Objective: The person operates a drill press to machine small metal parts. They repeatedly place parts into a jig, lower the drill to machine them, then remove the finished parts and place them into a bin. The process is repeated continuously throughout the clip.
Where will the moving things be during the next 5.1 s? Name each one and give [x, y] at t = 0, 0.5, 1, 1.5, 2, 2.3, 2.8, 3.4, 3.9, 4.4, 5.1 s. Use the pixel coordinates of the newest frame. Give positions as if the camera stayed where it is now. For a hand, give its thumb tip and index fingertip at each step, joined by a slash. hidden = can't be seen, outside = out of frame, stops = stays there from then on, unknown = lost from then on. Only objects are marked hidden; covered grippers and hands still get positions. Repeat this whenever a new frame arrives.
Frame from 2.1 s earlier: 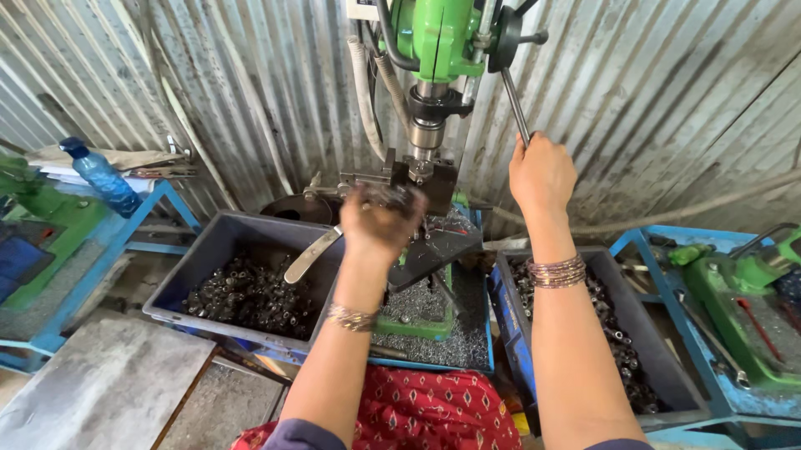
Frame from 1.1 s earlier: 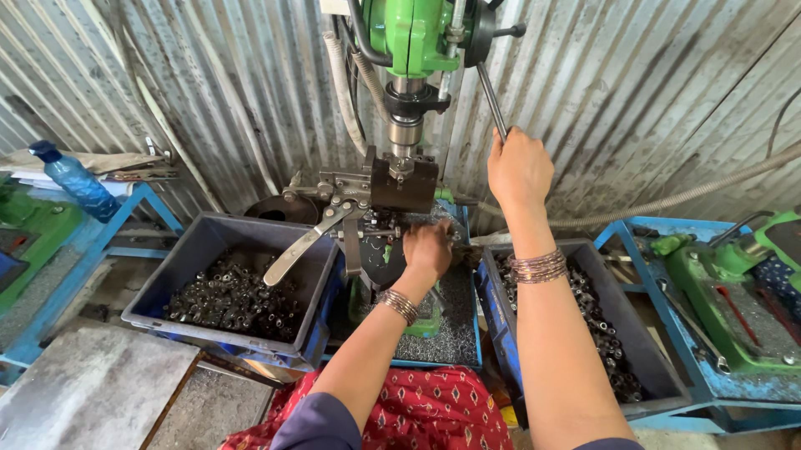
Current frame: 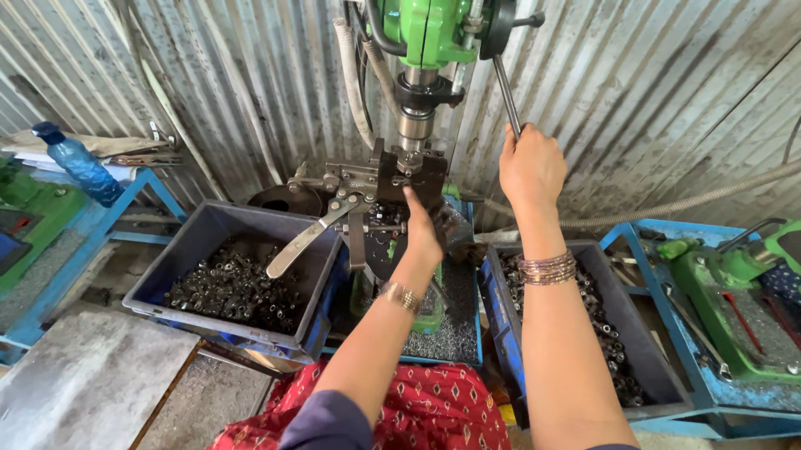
metal toggle clamp with lever: [325, 221] [338, 205] [352, 202] [347, 198] [345, 193] [344, 190] [342, 185] [339, 181] [339, 178] [338, 174] [339, 165]
left hand: [412, 179]/[441, 190] [320, 189]/[292, 161] [340, 187]/[327, 152] stops
right hand: [509, 127]/[520, 146] [511, 128]/[522, 148] [511, 128]/[520, 147] [507, 116]/[513, 119] [507, 113]/[514, 106] [507, 110]/[513, 104] [509, 108]/[513, 101] [509, 107]/[512, 101] [508, 105]/[512, 100] [509, 103]/[511, 97] [509, 98]/[513, 94]

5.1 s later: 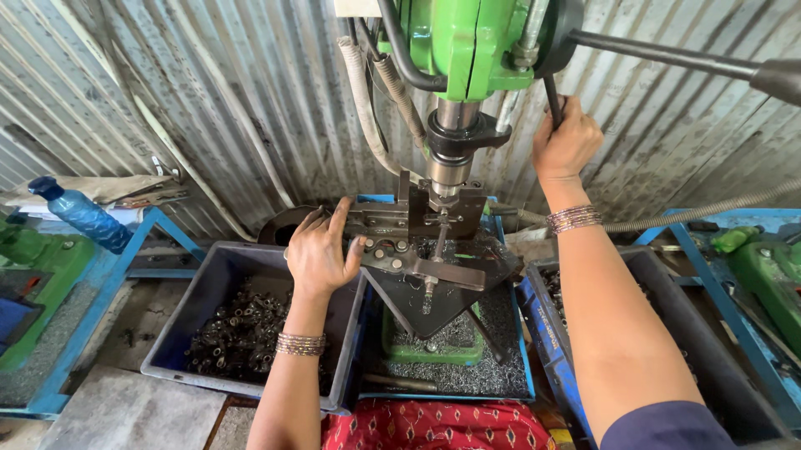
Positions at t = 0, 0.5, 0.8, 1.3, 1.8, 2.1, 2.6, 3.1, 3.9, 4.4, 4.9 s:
drill press feed handle: [552, 100] [551, 88] [546, 95] [557, 114] [560, 112] [557, 111] [558, 112] [559, 113] [558, 110] [562, 114] [554, 110]
metal toggle clamp with lever: [377, 255] [380, 250] [387, 269] [350, 401] [374, 420] [374, 420] [374, 420] [374, 420] [374, 420] [377, 319] [371, 286]
small metal part: hidden hidden hidden hidden [429, 233] [224, 292] hidden hidden hidden hidden hidden
small metal part: hidden hidden hidden hidden hidden hidden hidden [476, 260] [437, 221] [437, 221] hidden
left hand: [366, 234]/[345, 192] [364, 234]/[347, 193] [369, 235]/[347, 191] [383, 245]/[390, 224] [380, 220]/[418, 207] [374, 254]/[393, 232] [453, 266]/[437, 254] [491, 259]/[470, 249] [463, 222]/[472, 214] [351, 239]/[321, 201] [362, 232]/[342, 212]
right hand: [552, 107]/[557, 103] [556, 67]/[559, 60] [551, 90]/[553, 90] [566, 153]/[576, 175] [568, 153]/[579, 172] [566, 151]/[579, 171] [566, 151]/[579, 172] [567, 152]/[578, 173] [566, 152]/[580, 173] [569, 152]/[580, 171] [556, 142]/[564, 146]

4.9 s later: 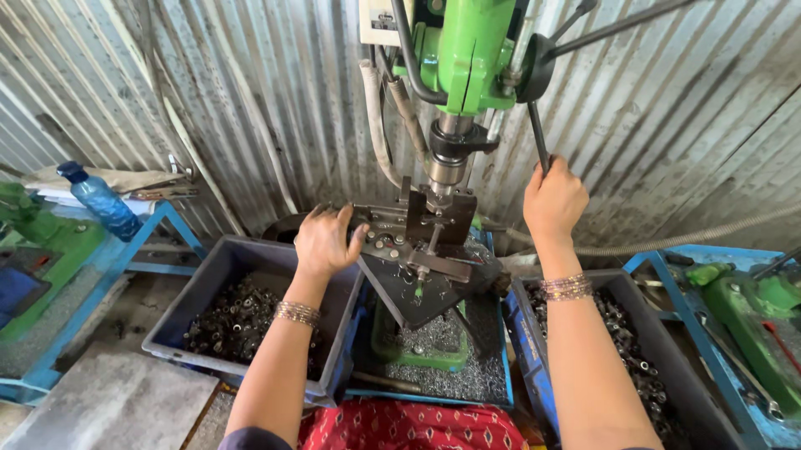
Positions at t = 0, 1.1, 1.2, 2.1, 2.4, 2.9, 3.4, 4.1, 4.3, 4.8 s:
drill press feed handle: [538, 134] [541, 130] [541, 130] [540, 129] [540, 128] [540, 128] [540, 127] [540, 117] [538, 115] [537, 138]
left hand: [365, 226]/[349, 208] [367, 226]/[349, 202] [367, 227]/[349, 203] [367, 227]/[350, 202] [367, 227]/[350, 201] [366, 227]/[349, 202] [367, 226]/[350, 201] [366, 227]/[350, 202] [367, 227]/[350, 203] [351, 238]/[308, 212]
right hand: [539, 161]/[545, 166] [540, 146]/[543, 139] [540, 144]/[544, 139] [539, 141]/[541, 137] [540, 140]/[542, 134] [540, 139]/[541, 133] [541, 138]/[542, 131] [544, 103]/[544, 104] [543, 96]/[546, 92] [541, 168]/[548, 174]

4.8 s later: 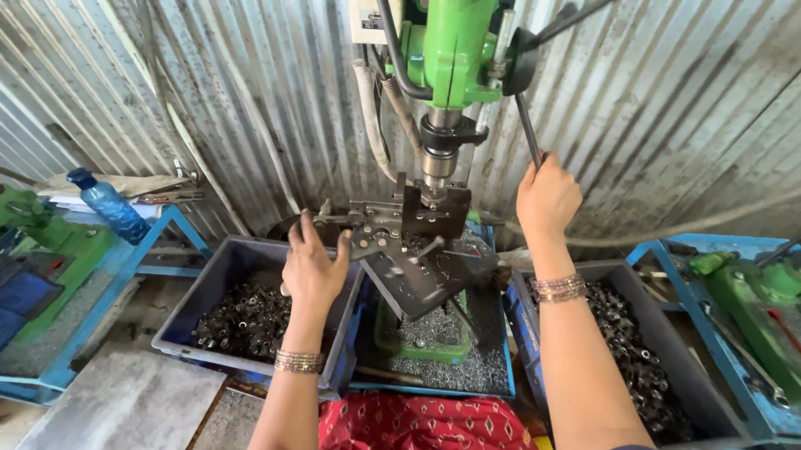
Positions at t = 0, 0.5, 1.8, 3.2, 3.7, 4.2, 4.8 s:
metal toggle clamp with lever: [360, 247] [348, 259] [348, 259] [359, 250] [374, 243] stops
left hand: [348, 233]/[306, 209] [410, 200]/[437, 192] [433, 285]/[422, 269] [358, 250]/[343, 231] [359, 222]/[345, 215] stops
right hand: [533, 160]/[540, 165] [537, 162]/[547, 179] [537, 161]/[548, 178] [536, 162]/[546, 181] [538, 161]/[545, 175] [530, 145]/[537, 139] [532, 142]/[540, 133]

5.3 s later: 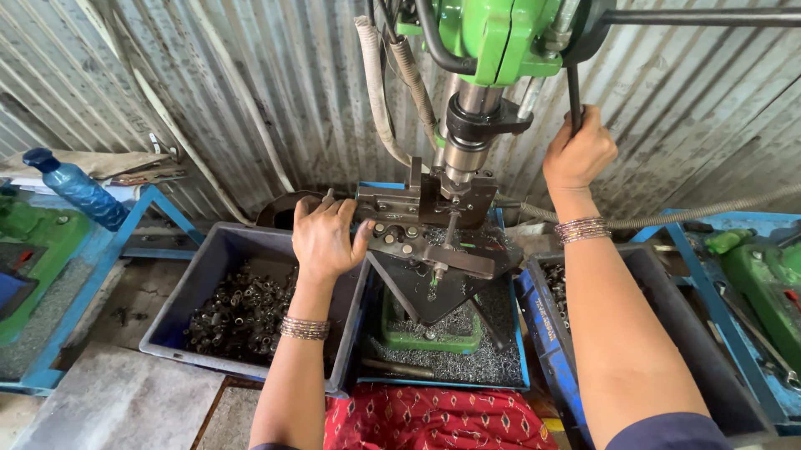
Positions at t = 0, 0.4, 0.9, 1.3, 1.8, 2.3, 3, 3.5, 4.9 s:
drill press feed handle: [574, 98] [575, 96] [575, 96] [574, 94] [573, 95] [572, 92] [569, 79] [568, 106] [585, 107]
metal toggle clamp with lever: [386, 241] [386, 241] [385, 242] [385, 242] [385, 242] [385, 242] [383, 242] [372, 246] [355, 261]
left hand: [372, 220]/[351, 207] [373, 221]/[351, 208] [373, 219]/[353, 206] [372, 220]/[352, 206] [372, 219]/[351, 206] [372, 219]/[351, 206] [370, 217]/[350, 206] [360, 242]/[321, 206] [448, 292]/[434, 280]
right hand: [570, 114]/[577, 110] [570, 113]/[578, 109] [571, 110]/[575, 108] [569, 108]/[575, 106] [569, 106]/[575, 104] [568, 103]/[575, 100] [572, 66]/[573, 67] [572, 143]/[581, 146] [588, 151]/[599, 172]

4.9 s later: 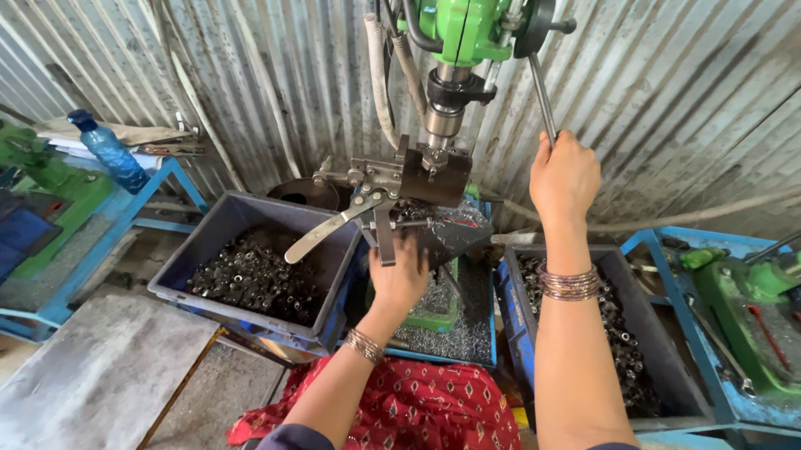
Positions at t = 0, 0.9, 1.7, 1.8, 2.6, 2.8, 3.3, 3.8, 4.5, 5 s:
metal toggle clamp with lever: [344, 217] [344, 217] [344, 217] [344, 217] [372, 204] stops
small metal part: hidden [464, 211] [429, 180] [429, 180] [429, 180] hidden hidden hidden hidden hidden
left hand: [422, 254]/[412, 245] [454, 197]/[455, 196] [446, 189]/[456, 188] [436, 210]/[434, 194] [359, 182]/[348, 163] stops
right hand: [544, 134]/[553, 154] [545, 136]/[553, 155] [544, 135]/[553, 155] [543, 135]/[551, 156] [539, 127]/[544, 135] [537, 122]/[542, 123] [538, 117]/[548, 110] [540, 115]/[546, 110] stops

